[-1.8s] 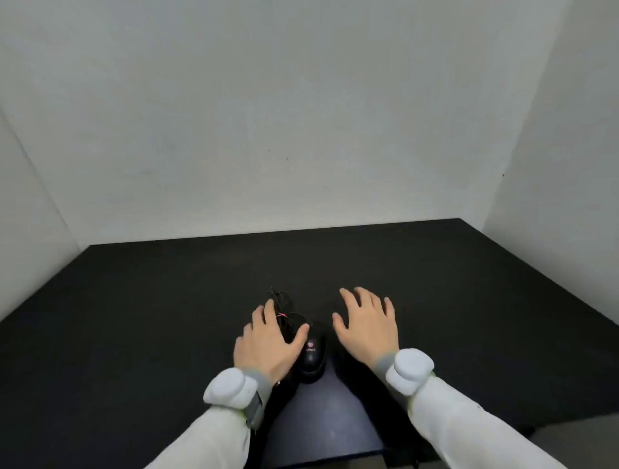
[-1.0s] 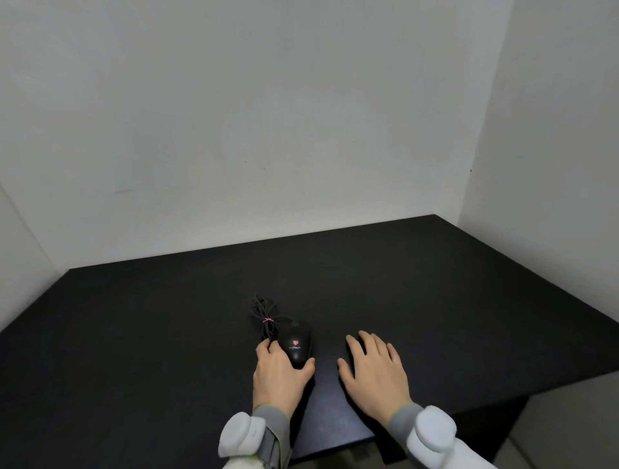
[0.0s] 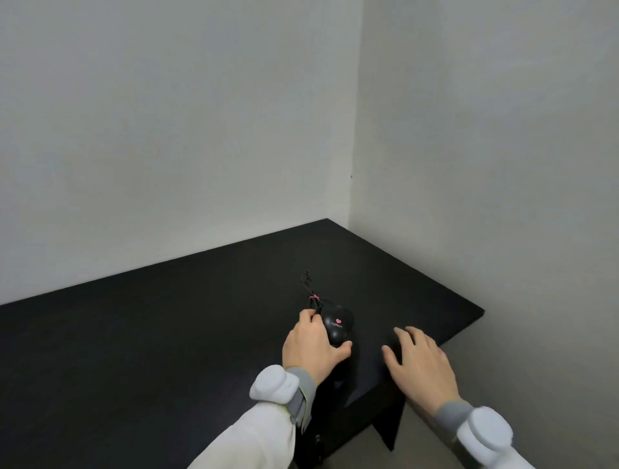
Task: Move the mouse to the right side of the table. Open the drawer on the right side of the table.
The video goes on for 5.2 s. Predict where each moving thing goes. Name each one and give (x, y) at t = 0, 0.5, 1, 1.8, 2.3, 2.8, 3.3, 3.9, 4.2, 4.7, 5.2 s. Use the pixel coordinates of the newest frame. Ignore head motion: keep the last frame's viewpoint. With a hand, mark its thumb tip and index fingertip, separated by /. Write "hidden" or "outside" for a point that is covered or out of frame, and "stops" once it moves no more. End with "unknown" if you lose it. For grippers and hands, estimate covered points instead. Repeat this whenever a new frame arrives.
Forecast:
black wired mouse with bundled cable: (337, 325) (357, 334) (356, 337) (357, 337) (357, 336) (357, 337) (357, 338) (356, 338) (356, 339) (357, 338) (361, 335)
black desk drawer with knob: (360, 414) (360, 414) (360, 414) (360, 414) (376, 384) (386, 384) (413, 403) (436, 422) (441, 432) (442, 439) (446, 439)
left hand: (352, 339)/(324, 321) (371, 351)/(343, 327) (370, 354)/(339, 329) (366, 361)/(334, 339) (365, 359)/(333, 338) (365, 362)/(334, 341) (365, 360)/(333, 341) (364, 360)/(333, 341) (365, 359)/(334, 341) (365, 360)/(335, 341) (387, 349)/(338, 315)
right hand: (384, 344)/(395, 324) (409, 352)/(416, 332) (412, 354)/(417, 332) (392, 378)/(402, 370) (391, 374)/(386, 372) (392, 377)/(398, 376) (426, 404)/(437, 413) (469, 447)/(474, 454) (485, 466)/outside outside outside

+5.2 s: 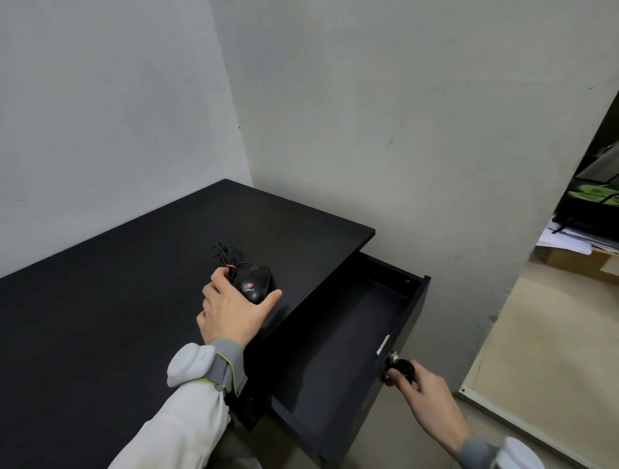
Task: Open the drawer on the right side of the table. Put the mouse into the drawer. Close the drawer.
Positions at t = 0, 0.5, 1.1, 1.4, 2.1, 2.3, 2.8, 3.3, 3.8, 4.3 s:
black wired mouse with bundled cable: (252, 284) (249, 284) (365, 267) (375, 310) (347, 333) (348, 335) (349, 338) stops
black desk drawer with knob: (348, 352) (346, 353) (367, 351) (365, 349) (360, 355) (360, 357) (358, 359) (357, 359) (351, 355) (341, 352)
left hand: (281, 290)/(227, 272) (266, 294)/(234, 292) (383, 289)/(351, 263) (391, 331)/(363, 298) (359, 349)/(328, 318) (359, 351)/(327, 322) (362, 363)/(329, 332) (357, 357)/(330, 325) (266, 311)/(253, 288) (253, 315)/(244, 292)
right hand: (391, 374)/(391, 383) (388, 378)/(389, 387) (388, 380)/(388, 385) (387, 381)/(389, 388) (386, 381)/(389, 390) (387, 385)/(388, 392) (386, 385)/(388, 391) (386, 385)/(388, 391) (386, 381)/(388, 389) (377, 375)/(379, 381)

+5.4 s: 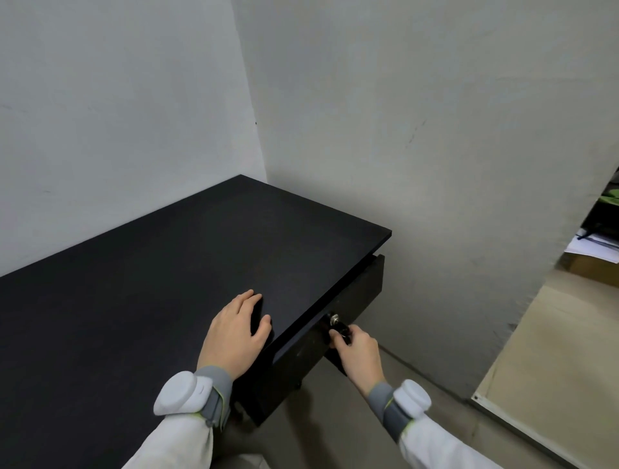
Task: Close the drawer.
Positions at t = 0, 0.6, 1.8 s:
black desk drawer with knob: (322, 329) (306, 328) (301, 333)
right hand: (332, 330)/(337, 340) (313, 314)/(319, 321) (309, 326)/(322, 317)

